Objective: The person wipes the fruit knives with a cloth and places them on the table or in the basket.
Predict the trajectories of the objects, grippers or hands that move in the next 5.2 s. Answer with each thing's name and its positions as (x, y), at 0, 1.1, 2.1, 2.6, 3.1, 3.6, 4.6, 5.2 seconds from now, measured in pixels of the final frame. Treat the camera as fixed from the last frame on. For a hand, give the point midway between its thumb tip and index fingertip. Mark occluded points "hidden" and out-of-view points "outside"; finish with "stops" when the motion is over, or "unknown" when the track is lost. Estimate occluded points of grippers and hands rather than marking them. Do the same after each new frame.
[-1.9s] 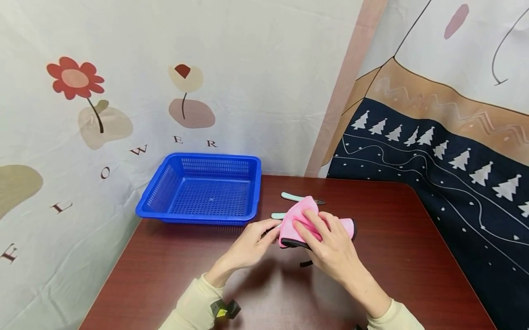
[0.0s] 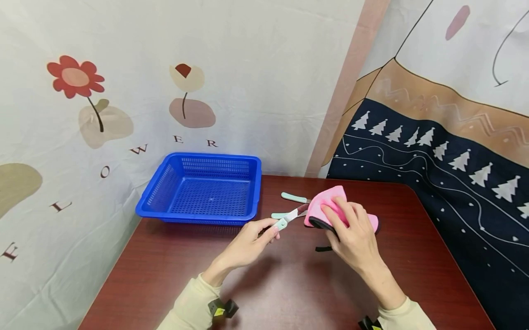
pink cloth with black trim: (334, 210) (308, 225) (326, 211) (340, 209) (347, 215) (352, 220) (353, 223) (357, 226)
fruit knife with mint handle: (281, 224) hidden (282, 226) (280, 225) (265, 218) (237, 195) (202, 174) (205, 185)
left hand: (273, 232) (275, 227) (272, 234) (270, 234) (257, 224) (228, 201) (194, 176) (193, 176)
right hand: (319, 215) (288, 232) (311, 219) (326, 214) (332, 220) (337, 225) (339, 229) (344, 230)

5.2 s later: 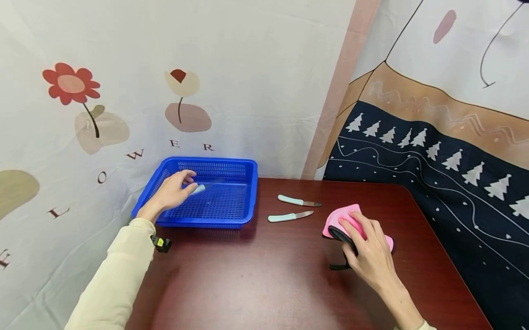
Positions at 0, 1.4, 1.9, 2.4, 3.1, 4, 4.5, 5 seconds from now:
pink cloth with black trim: (352, 226) (363, 230) (372, 233) (375, 239) (375, 243) (375, 242) (369, 241) (355, 234)
fruit knife with mint handle: (201, 188) hidden (206, 204) stops
fruit knife with mint handle: (290, 216) (290, 216) (290, 216) (290, 216) (290, 216) (290, 219) (284, 224) (284, 225)
left hand: (189, 180) (235, 180) (286, 207) (294, 216) (288, 219) (279, 223) (273, 227) (274, 230)
right hand: (339, 231) (350, 234) (360, 236) (363, 243) (365, 246) (363, 246) (358, 245) (342, 237)

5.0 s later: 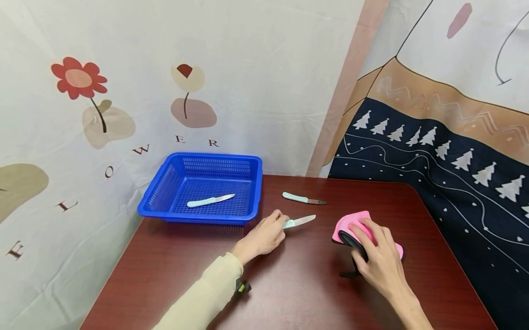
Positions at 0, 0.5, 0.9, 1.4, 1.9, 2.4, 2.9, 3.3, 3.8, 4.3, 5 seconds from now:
pink cloth with black trim: (360, 233) (329, 228) (313, 230) (315, 227) (324, 221) (334, 216) (341, 214) (316, 228) (311, 228) (321, 221) (340, 211)
right hand: (347, 236) (316, 234) (297, 236) (297, 232) (309, 227) (321, 222) (327, 220) (301, 234) (295, 235) (305, 229) (326, 216)

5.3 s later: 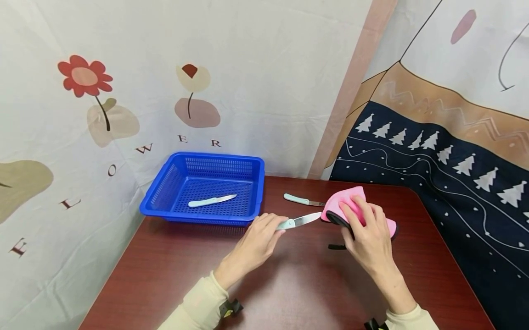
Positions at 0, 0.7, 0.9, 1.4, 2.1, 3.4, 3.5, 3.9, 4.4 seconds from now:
pink cloth with black trim: (350, 209) (314, 231) (314, 231) (321, 226) (341, 215) (315, 230) (314, 231) (314, 229) (324, 221)
left hand: (279, 226) (281, 227) (281, 228) (280, 227) (277, 228) (281, 236) stops
right hand: (335, 215) (297, 238) (296, 239) (305, 232) (327, 221) (299, 239) (298, 240) (297, 238) (308, 227)

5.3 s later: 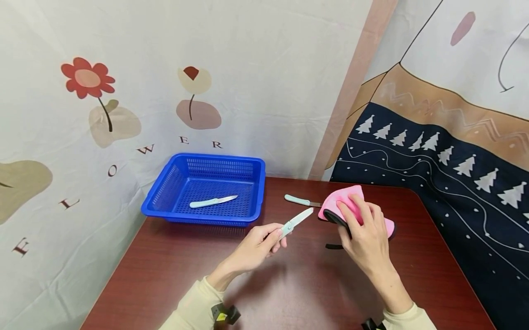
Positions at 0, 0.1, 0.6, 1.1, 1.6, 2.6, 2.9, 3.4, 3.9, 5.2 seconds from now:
pink cloth with black trim: (348, 208) (347, 208) (321, 224) (313, 230) (320, 222) (347, 208) (350, 207) (327, 221) (311, 231) (333, 211)
right hand: (334, 213) (332, 213) (305, 231) (298, 237) (302, 230) (332, 213) (336, 212) (310, 229) (292, 239) (317, 219)

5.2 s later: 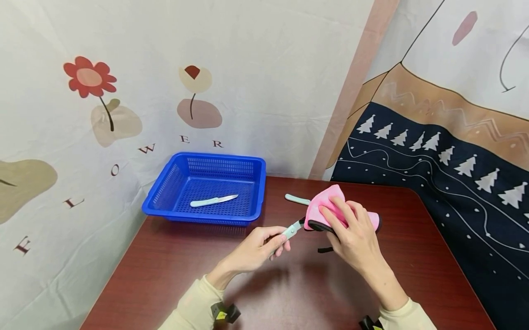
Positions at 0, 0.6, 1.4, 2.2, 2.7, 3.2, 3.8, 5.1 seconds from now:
pink cloth with black trim: (334, 211) (348, 207) (309, 233) (323, 219) (334, 211) (348, 208) (311, 233) (330, 216)
right hand: (318, 218) (332, 213) (293, 239) (305, 227) (319, 219) (333, 214) (295, 239) (312, 223)

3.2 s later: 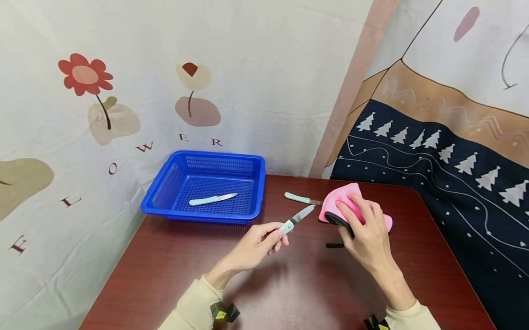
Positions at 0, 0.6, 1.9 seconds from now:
pink cloth with black trim: (348, 207) (310, 232) (329, 215)
right hand: (333, 213) (294, 238) (311, 222)

